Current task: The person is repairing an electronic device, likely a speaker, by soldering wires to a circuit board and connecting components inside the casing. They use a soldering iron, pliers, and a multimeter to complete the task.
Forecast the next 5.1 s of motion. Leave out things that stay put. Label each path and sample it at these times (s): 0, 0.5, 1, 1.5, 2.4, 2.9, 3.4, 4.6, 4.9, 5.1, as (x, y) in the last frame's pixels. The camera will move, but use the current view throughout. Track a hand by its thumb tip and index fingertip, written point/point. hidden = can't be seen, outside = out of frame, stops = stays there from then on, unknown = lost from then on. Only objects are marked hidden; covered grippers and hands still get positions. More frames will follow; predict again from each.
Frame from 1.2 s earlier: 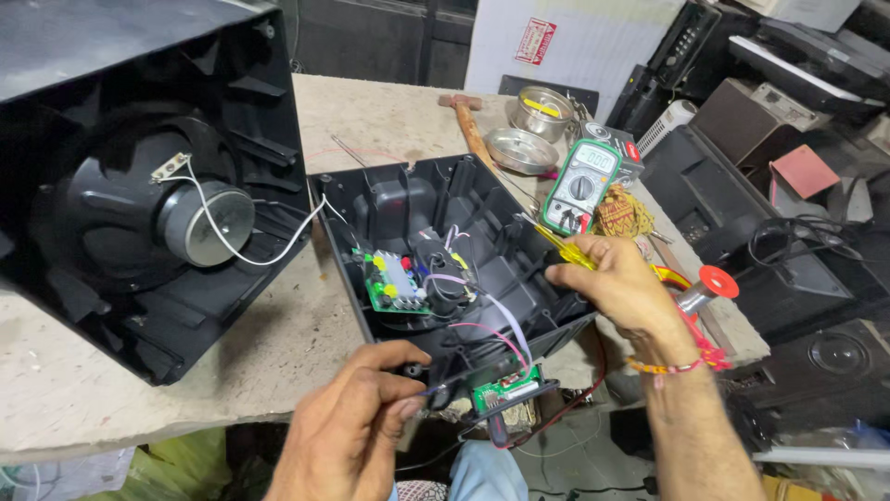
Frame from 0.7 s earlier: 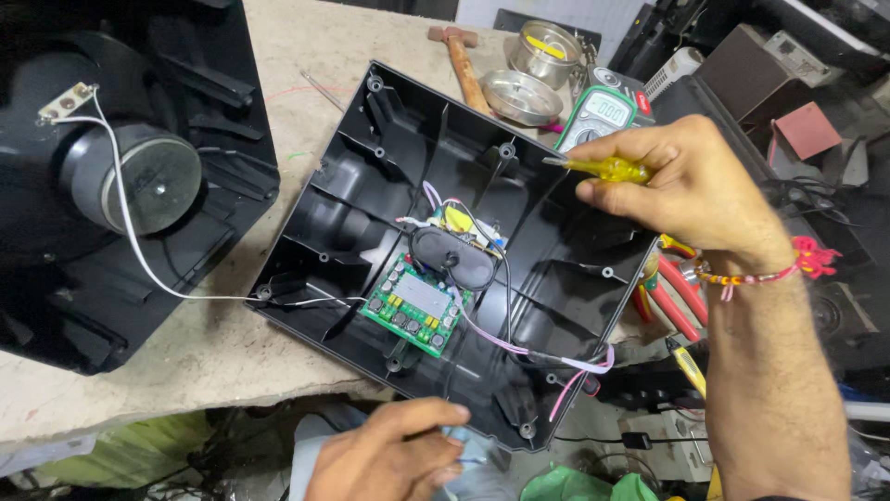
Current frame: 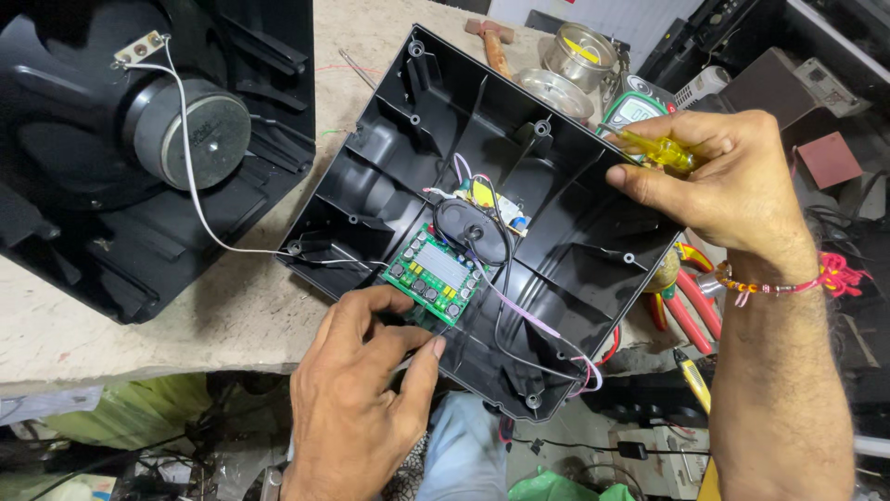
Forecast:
black plastic speaker casing half with circuit boards: (480, 225) (483, 233) (484, 228) (479, 228) (488, 233) (491, 243) (488, 244) (512, 250) (522, 252) (526, 255)
yellow screwdriver: (656, 149) (849, 115) (480, 299) (454, 319) (532, 276) (671, 136) (664, 140) (662, 149) (669, 154) (674, 155)
thin black wire: (410, 356) (409, 351) (411, 338) (406, 330) (419, 353) hidden hidden hidden hidden hidden
left hand: (439, 347)/(426, 334) (436, 348)/(426, 338) (433, 344)/(425, 331) (413, 339)/(409, 339) (441, 355)/(431, 343) (449, 354)/(440, 348) (459, 354)/(446, 359) (459, 346)/(448, 328) (464, 350)/(453, 334) (468, 351)/(454, 336)
right hand: (619, 180)/(623, 139) (739, 140)/(726, 143) (472, 352)/(476, 272) (461, 345)/(463, 285) (512, 298)/(525, 229) (626, 142)/(660, 129) (624, 144)/(656, 141) (628, 161)/(662, 144) (636, 168)/(670, 156) (640, 170)/(675, 157)

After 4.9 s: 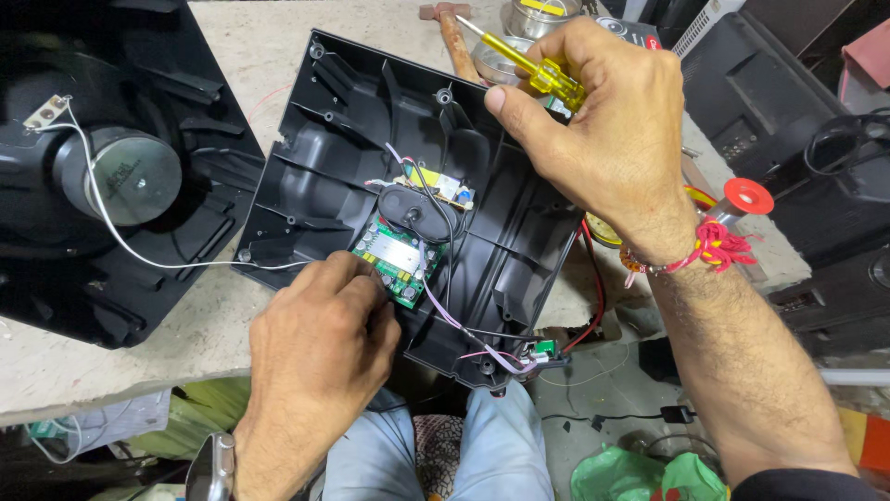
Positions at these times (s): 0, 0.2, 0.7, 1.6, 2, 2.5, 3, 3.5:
black plastic speaker casing half with circuit boards: (414, 209) (419, 211) (425, 215) (441, 223) (448, 220) stops
yellow screwdriver: (535, 71) (539, 71) (542, 75) (538, 90) (539, 95) (538, 100) stops
thin black wire: hidden hidden hidden (418, 420) (434, 415) (451, 418) (453, 418) (442, 413)
left hand: (389, 317)/(375, 304) (394, 318)/(381, 306) (396, 321)/(388, 308) (407, 319)/(394, 308) (409, 315)/(395, 314) (418, 315)/(404, 315) (420, 323)/(407, 310) (421, 311)/(406, 306)
right hand: (506, 95)/(539, 73) (508, 96)/(541, 73) (511, 101)/(548, 67) (518, 110)/(550, 77) (526, 117)/(561, 85) (527, 123)/(564, 93) (533, 126)/(572, 93) (523, 117)/(571, 85)

